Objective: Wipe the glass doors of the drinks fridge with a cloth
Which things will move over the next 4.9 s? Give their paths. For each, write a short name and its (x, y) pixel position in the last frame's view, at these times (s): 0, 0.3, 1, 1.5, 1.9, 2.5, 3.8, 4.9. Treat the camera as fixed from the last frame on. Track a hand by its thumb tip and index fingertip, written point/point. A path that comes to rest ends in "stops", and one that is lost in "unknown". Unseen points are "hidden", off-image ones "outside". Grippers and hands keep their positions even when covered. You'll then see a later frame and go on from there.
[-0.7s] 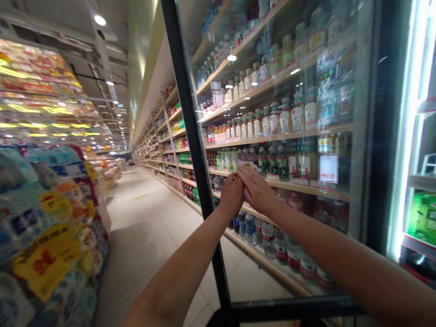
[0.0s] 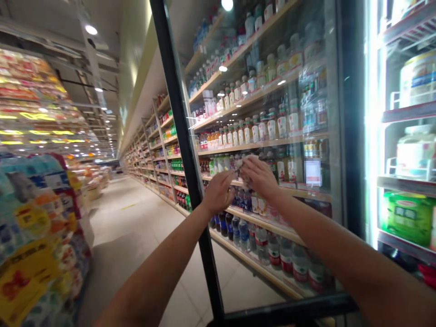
small white cloth: (245, 164) (246, 169) (246, 148) (237, 138) (234, 132) (232, 141) (244, 144) (263, 136)
left hand: (234, 189)/(239, 176) (228, 149)/(228, 132) (232, 148)/(231, 130) (229, 149)/(227, 131) (228, 149)/(226, 132) (228, 149)/(226, 133) (229, 151)/(227, 132) (230, 148)/(230, 130)
right hand: (248, 176)/(238, 170) (242, 184)/(236, 174) (247, 159)/(242, 147) (238, 148)/(231, 136) (234, 145)/(229, 132) (233, 154)/(228, 142) (245, 154)/(238, 142) (261, 148)/(256, 136)

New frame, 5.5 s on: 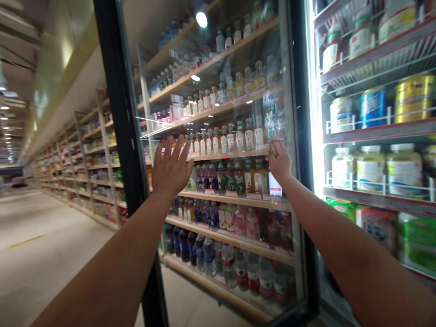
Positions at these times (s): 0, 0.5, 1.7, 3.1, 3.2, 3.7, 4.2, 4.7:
small white cloth: (275, 146) (288, 175) (215, 188) (160, 144) (165, 143) (175, 136) (198, 139) (212, 126)
left hand: (193, 161)/(191, 140) (192, 162)/(190, 142) (189, 206)/(185, 189) (187, 206)/(183, 188) (186, 206)/(183, 187) (187, 205)/(182, 188) (183, 197)/(181, 180) (187, 159)/(180, 139)
right hand: (272, 154)/(270, 143) (284, 183)/(285, 172) (213, 202)/(206, 188) (168, 161)/(152, 149) (173, 158)/(159, 145) (181, 151)/(168, 135) (198, 154)/(192, 140) (215, 140)/(207, 128)

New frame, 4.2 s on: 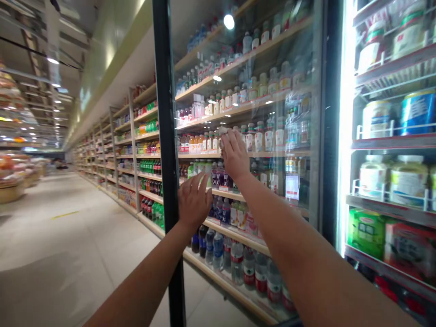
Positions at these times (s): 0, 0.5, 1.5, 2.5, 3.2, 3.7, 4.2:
small white cloth: (226, 135) (239, 124) (264, 122) (298, 134) (305, 135) (298, 133) (292, 133)
left hand: (209, 187)/(208, 171) (215, 153)/(211, 134) (214, 155)/(211, 134) stops
right hand: (225, 149)/(220, 136) (241, 137)/(234, 125) (263, 129)/(260, 116) (295, 143)/(294, 129) (301, 138)/(305, 128) (293, 139)/(294, 128) (287, 140)/(290, 129)

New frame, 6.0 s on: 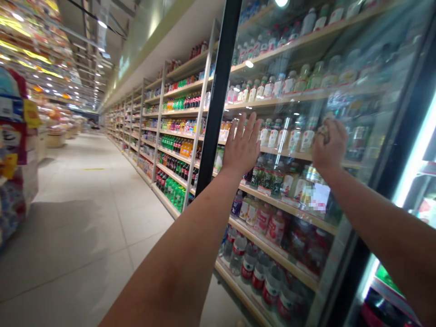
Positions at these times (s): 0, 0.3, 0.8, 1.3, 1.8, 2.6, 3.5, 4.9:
small white cloth: (326, 126) (337, 135) (323, 132) (321, 133) (316, 146) (321, 145) (330, 154) (280, 193)
right hand: (321, 138)/(323, 123) (329, 144)/(330, 130) (315, 146)/(315, 129) (319, 145)/(316, 128) (316, 157)/(312, 140) (319, 157)/(318, 140) (328, 162)/(327, 147) (282, 208)/(277, 193)

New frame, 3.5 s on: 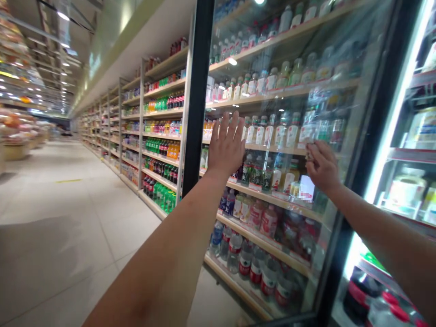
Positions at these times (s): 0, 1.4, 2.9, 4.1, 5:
small white cloth: (311, 148) (268, 190) (246, 148) (248, 122) (252, 128)
left hand: (242, 142)/(244, 119) (242, 142)/(244, 119) (250, 164)/(255, 155) (241, 150)/(261, 134) (245, 154)/(262, 148)
right hand: (310, 156)/(309, 141) (271, 204)/(264, 190) (282, 202)/(288, 188) stops

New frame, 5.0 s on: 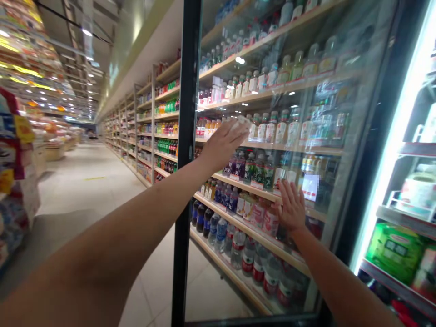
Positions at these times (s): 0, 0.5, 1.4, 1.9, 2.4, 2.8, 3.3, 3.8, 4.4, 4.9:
small white cloth: (241, 125) (235, 145) (225, 117) (248, 127) (264, 158) (255, 141) (259, 164) (255, 155) (234, 122) (236, 127)
left hand: (235, 152)/(253, 146) (226, 164)/(247, 158) (219, 141)/(237, 126) (237, 137)/(253, 128) (251, 157)/(268, 154) (247, 148)/(265, 141) (248, 162)/(262, 162) (244, 158)/(260, 157) (233, 143)/(247, 135) (234, 147)/(249, 139)

